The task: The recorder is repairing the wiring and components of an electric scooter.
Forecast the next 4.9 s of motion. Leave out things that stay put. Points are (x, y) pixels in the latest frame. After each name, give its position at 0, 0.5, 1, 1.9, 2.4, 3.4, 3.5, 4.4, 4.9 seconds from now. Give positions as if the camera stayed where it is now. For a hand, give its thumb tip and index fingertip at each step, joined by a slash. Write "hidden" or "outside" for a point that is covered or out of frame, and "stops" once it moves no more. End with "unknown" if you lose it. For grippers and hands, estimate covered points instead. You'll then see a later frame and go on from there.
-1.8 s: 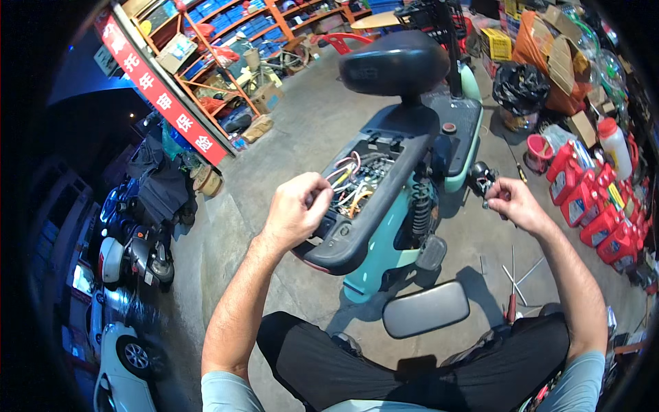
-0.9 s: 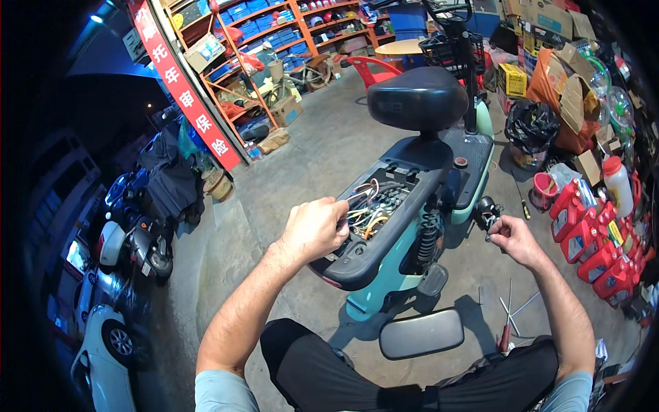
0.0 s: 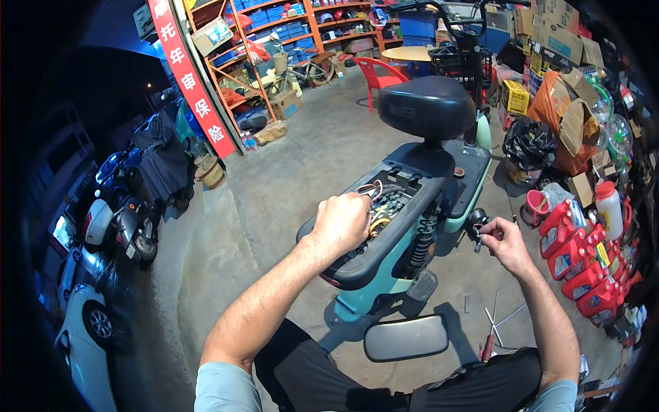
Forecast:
stubby red-handled screwdriver: (479, 242) (408, 185) hidden hidden hidden (396, 177) (395, 178) stops
right hand: (483, 238)/(484, 235) (412, 191)/(414, 184) (401, 196)/(402, 188) (408, 170)/(409, 160) (425, 149)/(430, 150) (402, 180)/(397, 170) stops

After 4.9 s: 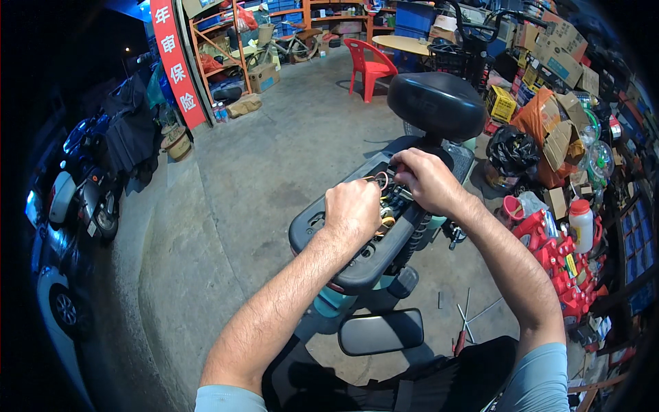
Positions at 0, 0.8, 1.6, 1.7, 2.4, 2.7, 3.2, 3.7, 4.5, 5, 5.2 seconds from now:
right hand: (403, 174)/(398, 163) (395, 178)/(398, 167) (398, 177)/(400, 168) (400, 179)/(404, 168) (400, 180)/(398, 168) (398, 179)/(399, 170) (396, 180)/(397, 168) (390, 178)/(393, 168) (392, 181)/(394, 171) (389, 178)/(390, 168) (385, 175)/(393, 168)

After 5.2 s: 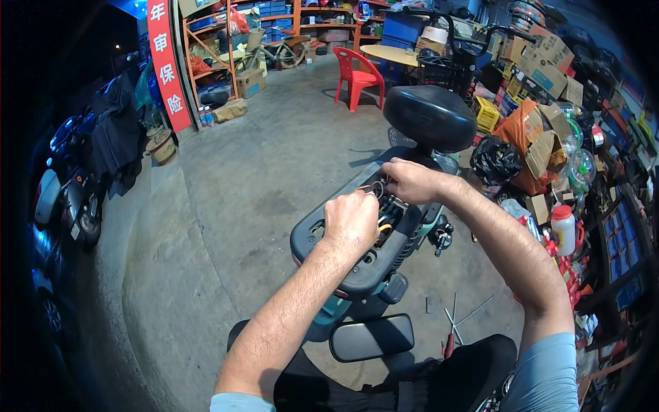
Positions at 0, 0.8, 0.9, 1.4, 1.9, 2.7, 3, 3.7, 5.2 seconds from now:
right hand: (377, 185)/(384, 177) (379, 185)/(382, 178) (384, 188)/(385, 180) (381, 188)/(382, 179) (383, 186)/(386, 179) (388, 186)/(393, 174) (386, 186)/(392, 177) (387, 183)/(396, 179) (397, 183)/(399, 175)

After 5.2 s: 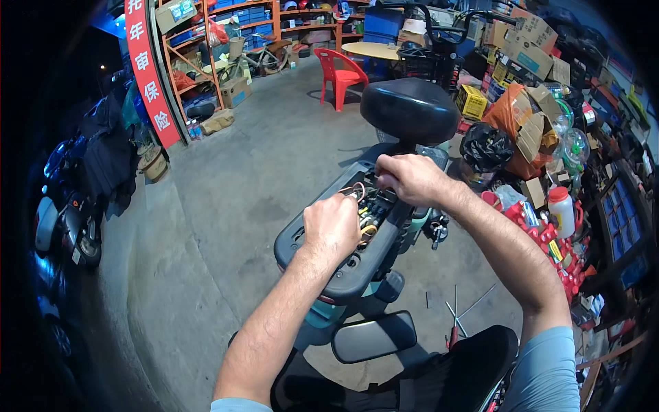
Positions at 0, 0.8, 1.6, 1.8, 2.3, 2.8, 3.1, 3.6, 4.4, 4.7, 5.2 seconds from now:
stubby red-handled screwdriver: (379, 173) hidden hidden hidden hidden hidden hidden (434, 328) (439, 327) stops
small black plastic terminal cover: (428, 299) (428, 299) (428, 299) (428, 299) (428, 299) (428, 299) (428, 299) (428, 299) (437, 287) (456, 235) (455, 231)
left hand: (354, 218)/(345, 214) (355, 217)/(346, 212) (358, 237)/(351, 231) (358, 239)/(352, 231) (356, 239)/(351, 234) (353, 229)/(351, 225) (350, 232)/(347, 226) (339, 223)/(340, 215) (341, 227)/(343, 219) (334, 228)/(336, 220) (342, 227)/(342, 219)
right hand: (383, 181)/(385, 173) (377, 190)/(379, 179) (383, 199)/(383, 183) (383, 196)/(390, 182) (378, 196)/(392, 184) (397, 181)/(410, 175) (463, 243)/(469, 243) (438, 327)/(441, 325) (430, 292)/(432, 294) (452, 243)/(444, 242) (458, 234)/(442, 235)

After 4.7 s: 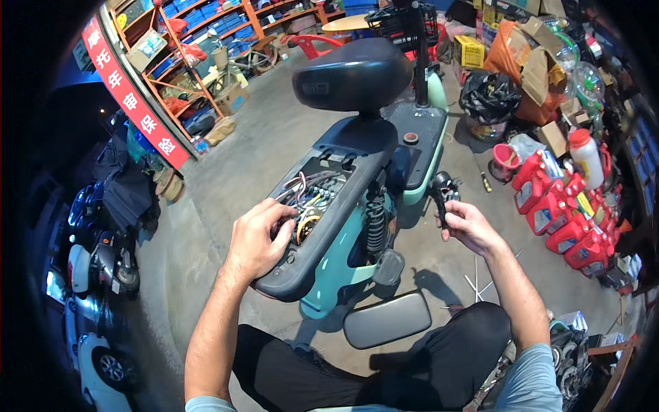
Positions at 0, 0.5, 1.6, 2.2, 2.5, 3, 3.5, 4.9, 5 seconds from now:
small black plastic terminal cover: (441, 209) (409, 212) (332, 167) (331, 171) (333, 181) (328, 180) (326, 176) (338, 177) (339, 177)
right hand: (446, 217)/(440, 216) (434, 210)/(419, 212) (360, 172)/(358, 167) (360, 172)/(358, 171) (359, 174)/(356, 173) (355, 177)/(354, 174) (347, 173)/(347, 175) (356, 170)/(355, 176) (357, 171)/(356, 176)

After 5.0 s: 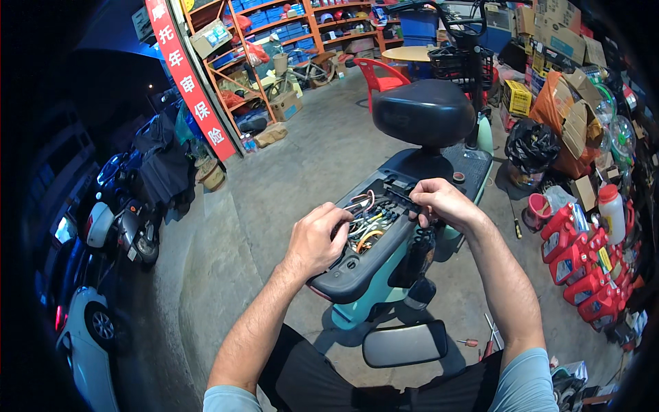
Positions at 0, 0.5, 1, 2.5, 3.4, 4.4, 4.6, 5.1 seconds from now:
left hand: (343, 225)/(345, 218) (344, 224)/(346, 218) (343, 224)/(345, 217) (346, 226)/(350, 213) (350, 229)/(353, 215) (355, 233)/(358, 217) stops
right hand: (413, 197)/(411, 202) (409, 200)/(414, 201) (395, 211)/(402, 207) (383, 205)/(389, 202) (392, 213)/(395, 207) (398, 216)/(406, 206) (401, 217)/(406, 207) (404, 218)/(407, 211)

